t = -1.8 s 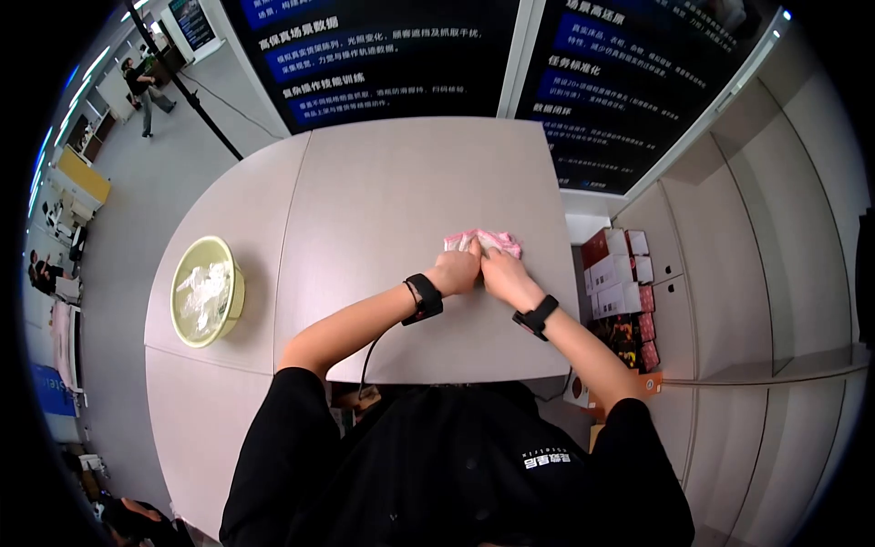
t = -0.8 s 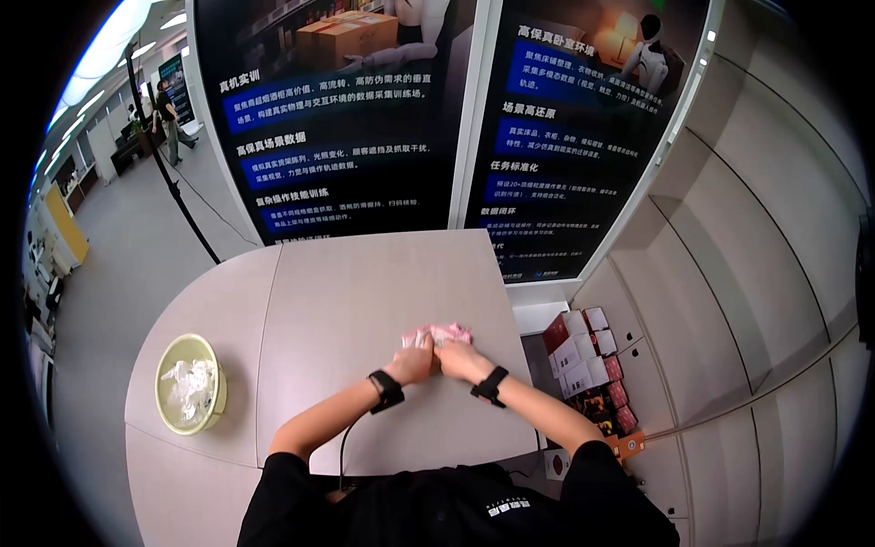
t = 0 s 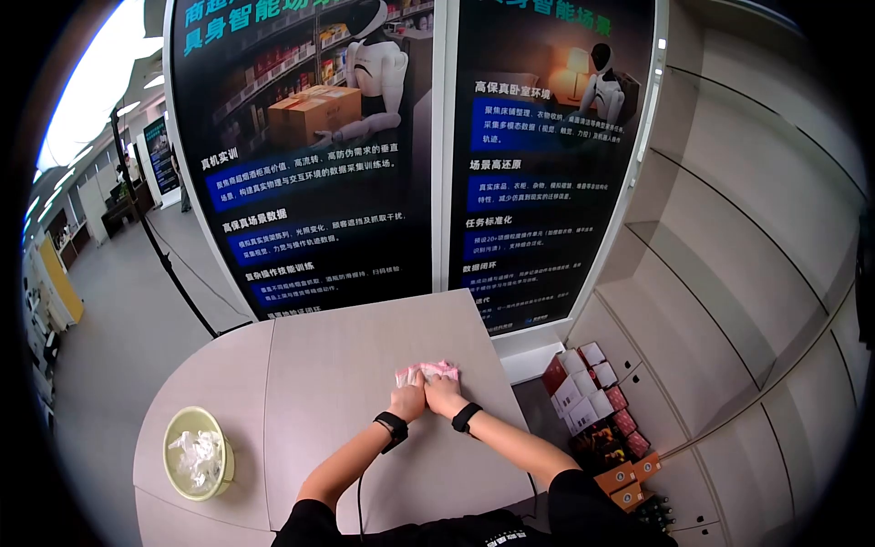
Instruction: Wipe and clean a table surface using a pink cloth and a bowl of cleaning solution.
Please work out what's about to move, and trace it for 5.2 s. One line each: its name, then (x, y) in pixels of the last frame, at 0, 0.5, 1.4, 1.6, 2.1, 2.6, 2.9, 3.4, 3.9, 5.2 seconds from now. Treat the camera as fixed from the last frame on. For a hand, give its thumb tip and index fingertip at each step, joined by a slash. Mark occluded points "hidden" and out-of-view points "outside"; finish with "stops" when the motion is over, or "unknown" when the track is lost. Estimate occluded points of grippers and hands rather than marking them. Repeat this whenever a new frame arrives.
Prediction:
pink and white cloth: (428, 373) (428, 375) (430, 368) (429, 377) (423, 343) (418, 322) (417, 321) (420, 358) (419, 356) (416, 342)
left hand: (422, 393)/(416, 368) (424, 396)/(418, 366) (422, 385)/(419, 358) (422, 398)/(418, 368) (420, 359)/(414, 336) (412, 332)/(409, 314) (412, 332)/(407, 314) (416, 377)/(409, 353) (412, 374)/(408, 349) (410, 357)/(405, 335)
right hand: (427, 389)/(425, 378) (432, 396)/(429, 385) (430, 386)/(427, 374) (432, 397)/(428, 383) (421, 356)/(419, 346) (416, 330)/(415, 323) (417, 332)/(417, 325) (422, 375)/(420, 370) (421, 372)/(420, 368) (419, 354)/(414, 338)

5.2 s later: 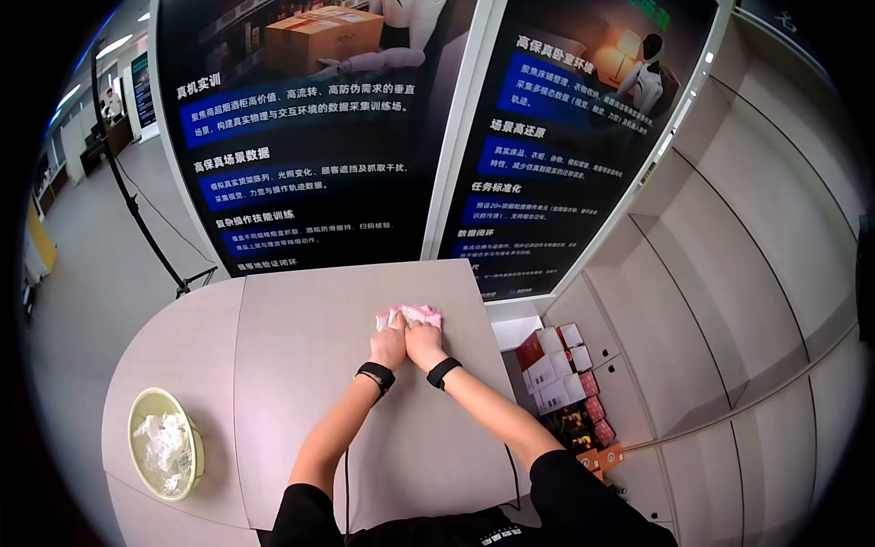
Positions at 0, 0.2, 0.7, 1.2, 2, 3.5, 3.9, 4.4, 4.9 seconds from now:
pink and white cloth: (409, 317) (412, 337) (414, 356) (416, 377) (428, 487) (395, 416) (396, 382) (392, 331) (394, 354)
left hand: (401, 334)/(397, 308) (405, 360)/(400, 329) (405, 382)/(400, 350) (411, 397)/(400, 376) (424, 514)/(417, 485) (388, 437)/(385, 406) (381, 405)/(385, 374) (384, 352)/(388, 323) (391, 376)/(385, 345)
right hand: (410, 332)/(406, 312) (416, 357)/(410, 343) (421, 381)/(419, 377) (428, 402)/(424, 398) (443, 509)/(430, 495) (402, 438)/(401, 426) (399, 410)/(394, 382) (386, 348)/(385, 335) (391, 371)/(388, 358)

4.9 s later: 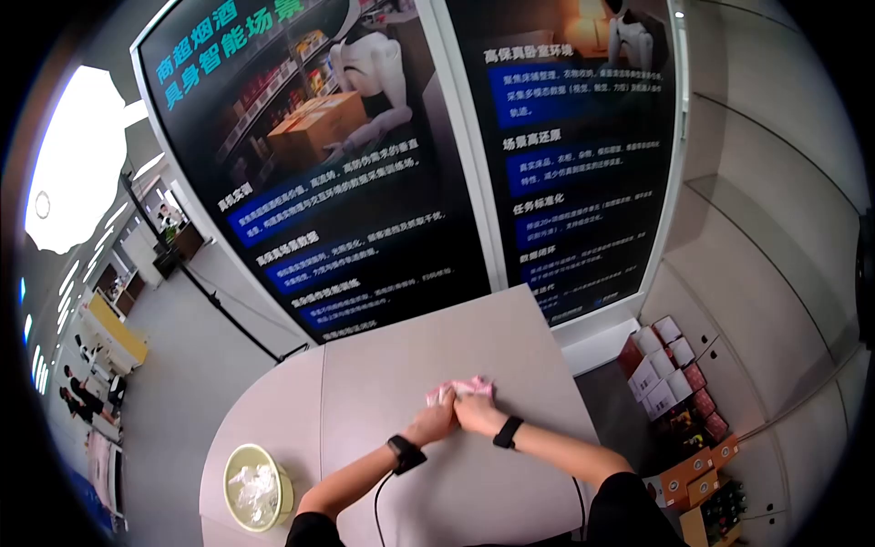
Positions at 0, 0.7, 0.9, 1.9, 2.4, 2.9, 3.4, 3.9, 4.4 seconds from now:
pink and white cloth: (461, 391) (449, 375) (447, 370) (438, 335) (435, 329) (449, 399) (459, 435) (461, 482) (463, 488)
left hand: (459, 412)/(450, 384) (448, 396)/(439, 370) (445, 390)/(436, 363) (437, 354)/(426, 331) (431, 343)/(423, 325) (441, 421)/(437, 392) (451, 460)/(445, 433) (458, 504)/(449, 475) (454, 509)/(451, 481)
right hand: (461, 408)/(458, 396) (446, 390)/(447, 378) (442, 382)/(444, 377) (433, 343)/(433, 334) (432, 337)/(433, 330) (453, 419)/(446, 395) (462, 452)/(458, 435) (465, 501)/(458, 479) (463, 508)/(460, 483)

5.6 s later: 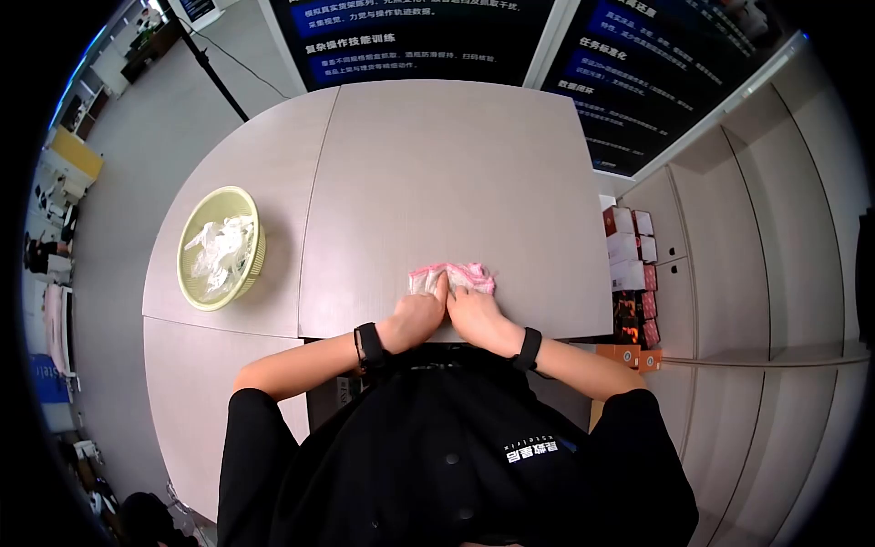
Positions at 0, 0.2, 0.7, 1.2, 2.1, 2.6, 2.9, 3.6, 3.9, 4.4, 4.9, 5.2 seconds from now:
pink and white cloth: (453, 278) (446, 238) (449, 187) (451, 107) (452, 107) (449, 87) (448, 82) (447, 82) (448, 98) (452, 160) (452, 246) (446, 245)
left hand: (431, 301)/(439, 266) (429, 269)/(438, 234) (437, 190)/(439, 156) (442, 113)/(443, 96) (442, 115)/(444, 97) (440, 96)/(441, 84) (441, 91)/(440, 78) (438, 89)/(436, 74) (436, 105)/(439, 88) (438, 183)/(438, 154) (441, 267)/(441, 236) (435, 274)/(434, 237)
right hand: (458, 304)/(453, 286) (454, 271)/(453, 262) (450, 196)/(445, 182) (447, 122)/(445, 108) (448, 115)/(446, 113) (443, 98)/(441, 86) (442, 92)/(440, 83) (442, 91)/(440, 79) (442, 110)/(441, 95) (448, 181)/(444, 163) (456, 272)/(451, 259) (447, 274)/(443, 251)

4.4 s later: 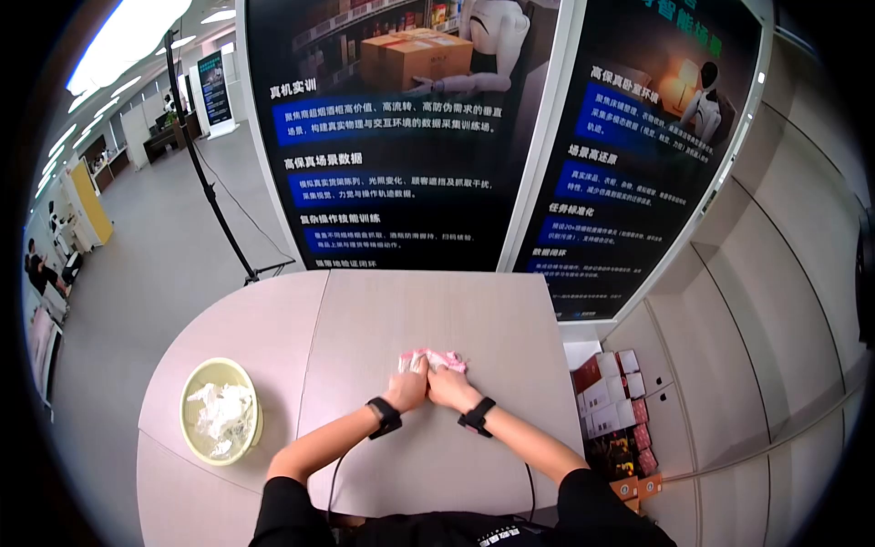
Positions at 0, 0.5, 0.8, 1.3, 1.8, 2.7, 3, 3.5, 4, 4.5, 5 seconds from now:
pink and white cloth: (432, 361) (432, 443) (426, 443) (408, 475) (408, 476) (401, 456) (399, 456) (405, 447) (403, 453) (405, 427) (406, 433)
left hand: (420, 384)/(420, 356) (423, 460)/(422, 435) (418, 467)/(416, 437) (399, 499)/(397, 467) (403, 499)/(396, 469) (392, 475)/(390, 445) (391, 475)/(387, 446) (397, 462)/(393, 435) (394, 474)/(390, 445) (396, 446)/(393, 418) (395, 452)/(393, 424)
right hand: (429, 382)/(426, 363) (436, 465)/(432, 453) (428, 467)/(424, 448) (410, 497)/(404, 473) (412, 499)/(406, 479) (398, 479)/(399, 454) (397, 480)/(396, 454) (406, 469)/(401, 453) (406, 476)/(400, 459) (405, 450)/(404, 435) (406, 456)/(402, 437)

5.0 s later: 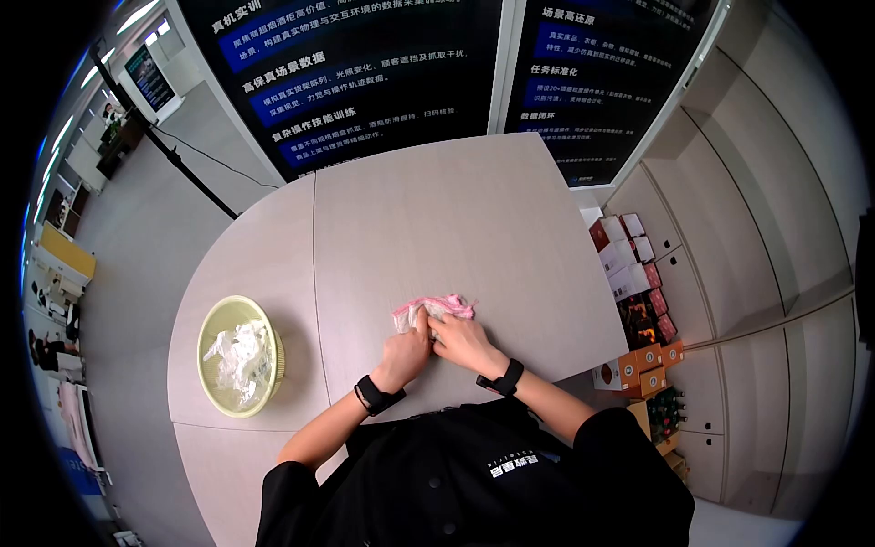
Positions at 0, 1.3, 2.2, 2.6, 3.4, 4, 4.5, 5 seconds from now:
pink and white cloth: (433, 310) (428, 320) (418, 240) (420, 273) (401, 195) (388, 152) (392, 177) (413, 330)
left hand: (427, 336)/(418, 304) (419, 344)/(413, 312) (414, 266)/(400, 233) (415, 301)/(402, 265) (395, 209)/(386, 186) (382, 164)/(376, 147) (384, 189)/(378, 171) (407, 356)/(395, 324)
right hand: (439, 337)/(431, 317) (437, 343)/(433, 333) (420, 264)/(411, 236) (428, 297)/(414, 267) (403, 211)/(393, 189) (386, 163)/(380, 154) (392, 191)/(384, 172) (421, 352)/(405, 326)

